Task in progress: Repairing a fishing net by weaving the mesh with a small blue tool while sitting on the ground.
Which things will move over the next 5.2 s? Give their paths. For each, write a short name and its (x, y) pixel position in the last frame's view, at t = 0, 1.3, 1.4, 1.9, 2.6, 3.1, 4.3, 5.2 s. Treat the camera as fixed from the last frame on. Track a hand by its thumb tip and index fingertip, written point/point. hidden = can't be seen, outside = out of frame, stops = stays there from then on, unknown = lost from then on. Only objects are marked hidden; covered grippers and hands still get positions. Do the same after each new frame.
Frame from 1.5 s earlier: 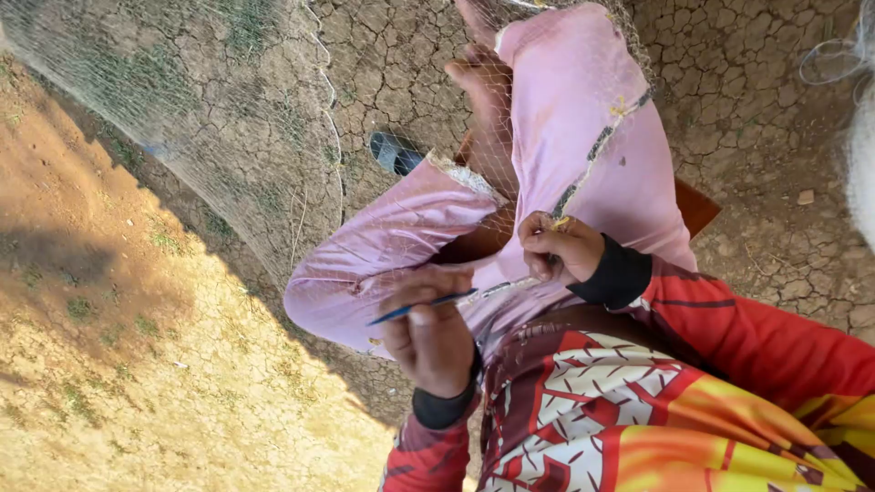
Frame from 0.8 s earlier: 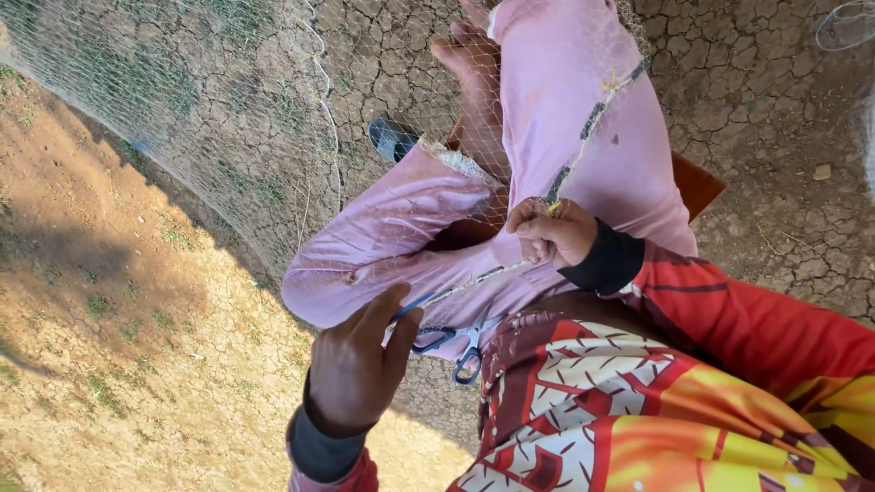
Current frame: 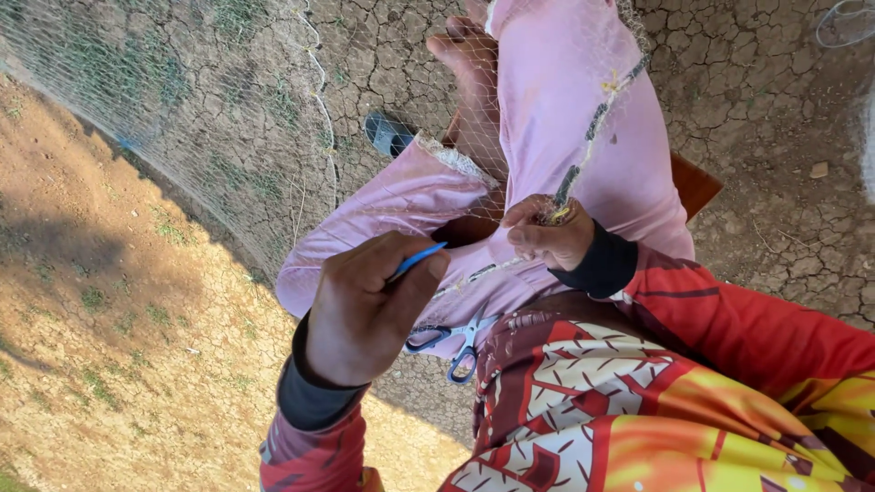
blue netting needle: (410, 262) (482, 221) (479, 221) (476, 222) (510, 221) (446, 334) (570, 394) (475, 335)
fishing net with weighted edge: (328, 144) (339, 163) (339, 163) (339, 162) (340, 168) (340, 174) (353, 164) (335, 183)
left hand: (439, 270)/(442, 262) (480, 226)/(478, 213) (479, 224)/(473, 216) (461, 229)/(460, 232) (527, 222)/(518, 192) (447, 332)/(461, 303) (545, 403)/(572, 379) (494, 346)/(512, 341)
right hand: (518, 239)/(513, 226) (526, 211)/(517, 218) (522, 212)/(516, 217) (520, 209)/(518, 219) (529, 223)/(533, 227) (514, 223)/(516, 230) (541, 270)/(540, 276) (543, 268)/(540, 273)

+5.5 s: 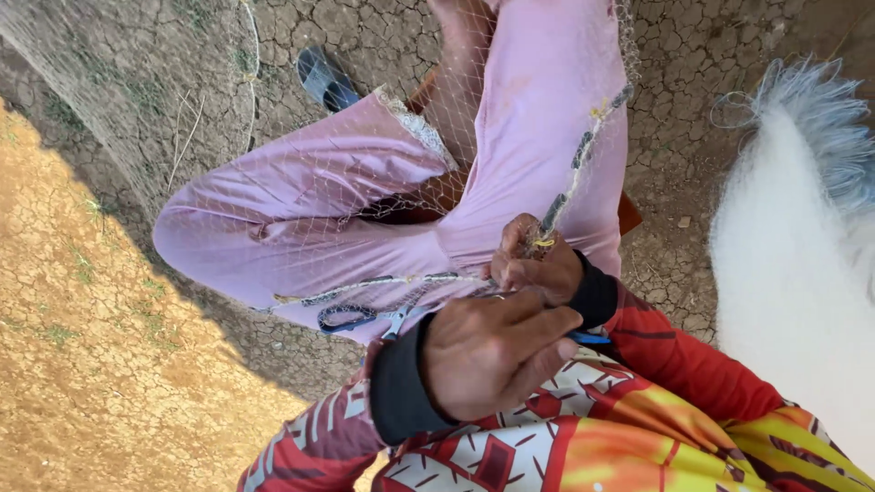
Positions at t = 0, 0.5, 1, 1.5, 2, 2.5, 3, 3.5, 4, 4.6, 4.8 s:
blue netting needle: (581, 338) (442, 277) (450, 268) (479, 264) (503, 252) (398, 363) (351, 300) (372, 273) (428, 266) (410, 226) (420, 236)
fishing net with weighted edge: (294, 137) (303, 155) (303, 170) (309, 159) (316, 146) (326, 146) (320, 151) (305, 168) (310, 161) stops
left hand: (567, 344)/(573, 317) (435, 285)/(444, 267) (450, 273)/(450, 264) (467, 267)/(468, 260) (495, 258)/(505, 242) (396, 373)/(399, 349) (355, 317)/(364, 315) (371, 287)/(383, 294) (418, 278)/(431, 267) (458, 225)/(457, 216) (468, 235)/(467, 233)
right hand: (516, 272)/(510, 252) (543, 251)/(520, 261) (559, 260)/(518, 259) (574, 239)/(513, 260) (556, 222)/(507, 232) (499, 256)/(476, 238) (493, 250)/(484, 245) (497, 232)/(476, 211) (494, 250)/(491, 240) stops

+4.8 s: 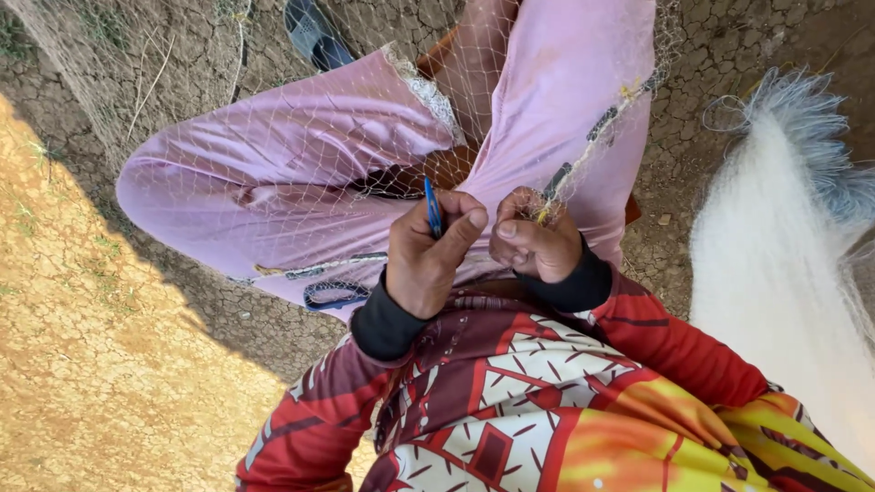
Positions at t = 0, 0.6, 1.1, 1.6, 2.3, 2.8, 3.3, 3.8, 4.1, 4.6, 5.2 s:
blue netting needle: (433, 210) (392, 284) (479, 223) (455, 243) (423, 269) (503, 317) (541, 320) (336, 278) (353, 319) (346, 323) (510, 316)
fishing net with weighted edge: (312, 120) (313, 120) (332, 115) (323, 114) (321, 117) (319, 118) (312, 125) (328, 142) (326, 143) (319, 120) (312, 104)
left hand: (487, 215)/(484, 213) (407, 283)/(444, 255) (446, 234)/(451, 227) (498, 245)/(527, 221) (425, 289)/(431, 267) (481, 329)/(499, 299) (527, 326)/(536, 316) (341, 279)/(334, 274) (363, 327)/(372, 336) (354, 316)/(356, 310) (489, 327)/(511, 294)
right hand: (503, 231)/(503, 223) (507, 218)/(498, 218) (515, 216)/(505, 217) (503, 234)/(497, 235) (519, 219)/(515, 226) (509, 233)/(503, 231) (505, 248)/(504, 229) (500, 217)/(498, 209) (500, 223)/(499, 219) (524, 200)/(524, 198) (529, 216)/(525, 214)

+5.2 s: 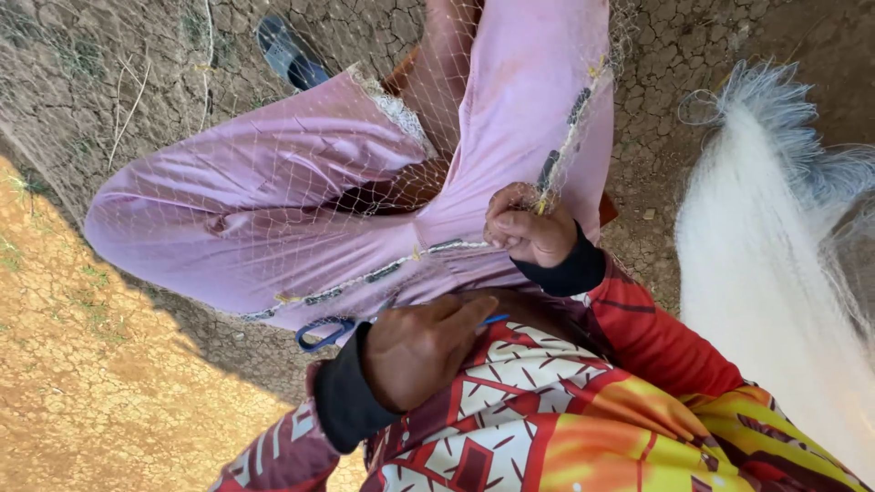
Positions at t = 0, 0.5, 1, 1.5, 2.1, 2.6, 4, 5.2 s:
blue netting needle: (491, 320) (507, 313) (461, 218) (505, 222) (473, 274) (484, 260) (446, 209) (446, 287)
fishing net with weighted edge: (287, 134) (288, 154) (292, 139) (294, 140) (307, 137) (311, 129) (319, 130) (323, 124)
left hand: (472, 333)/(490, 298) (504, 329)/(516, 301) (453, 227)/(453, 213) (497, 229)/(501, 209) (468, 292)/(482, 261) (474, 274)/(490, 252) (468, 205)/(476, 222) (456, 279)/(461, 271)
right hand: (505, 222)/(501, 220) (497, 232)/(495, 222) (513, 218)/(496, 218) (501, 221)/(496, 223) (487, 227)/(480, 228) (494, 234)/(482, 227) (505, 215)/(494, 210) (505, 212)/(495, 208)

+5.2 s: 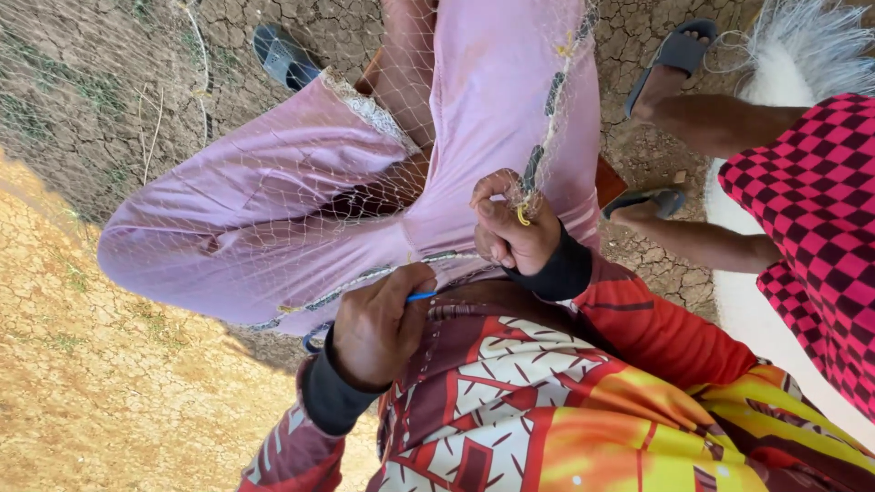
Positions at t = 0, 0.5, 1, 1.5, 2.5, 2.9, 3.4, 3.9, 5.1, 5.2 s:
blue netting needle: (418, 297) (409, 226) (418, 235) (416, 235) (415, 219) (414, 218) (420, 222) (412, 225) (477, 299) (484, 303)
left hand: (429, 286)/(433, 278) (472, 219)/(471, 213) (463, 224)/(464, 233) (465, 228)/(467, 242) (463, 227)/(462, 235) (463, 229)/(463, 238) (458, 228)/(459, 235) (457, 229)/(459, 236) (487, 283)/(497, 276) (492, 287)/(501, 279)
right hand: (484, 205)/(476, 200) (486, 209)/(477, 205) (476, 213)/(466, 208) (478, 209)/(467, 209) (477, 204)/(465, 208) (480, 205)/(469, 205) (466, 208)/(459, 200) (476, 209)/(466, 205) (492, 236)/(487, 237) (492, 236)/(488, 237)

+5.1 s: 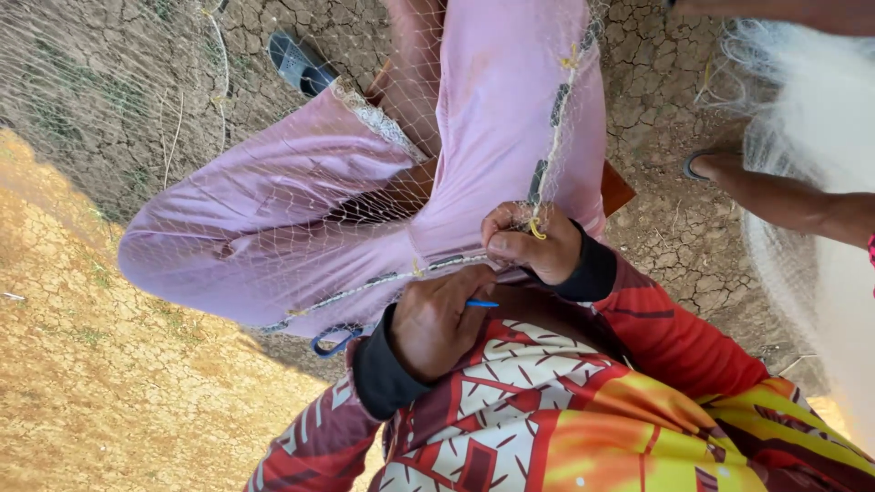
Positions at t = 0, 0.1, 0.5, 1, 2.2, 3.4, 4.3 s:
blue netting needle: (477, 303) (484, 307) (482, 300) (494, 306) (323, 346) (851, 464) (424, 261)
fishing net with weighted edge: (294, 148) (291, 146) (291, 150) (294, 153) (263, 183) (287, 190) (268, 189)
left hand: (487, 287)/(496, 281) (492, 291)/(501, 283) (490, 284)/(497, 273) (497, 290)/(503, 284) (329, 364)/(376, 306) (725, 366)/(747, 344) (444, 275)/(432, 237)
right hand: (493, 240)/(488, 242) (493, 241)/(489, 242) (497, 242)/(492, 244) (500, 248)/(494, 246) (485, 255)/(483, 240) (494, 230)/(488, 235) (503, 237)/(509, 243)

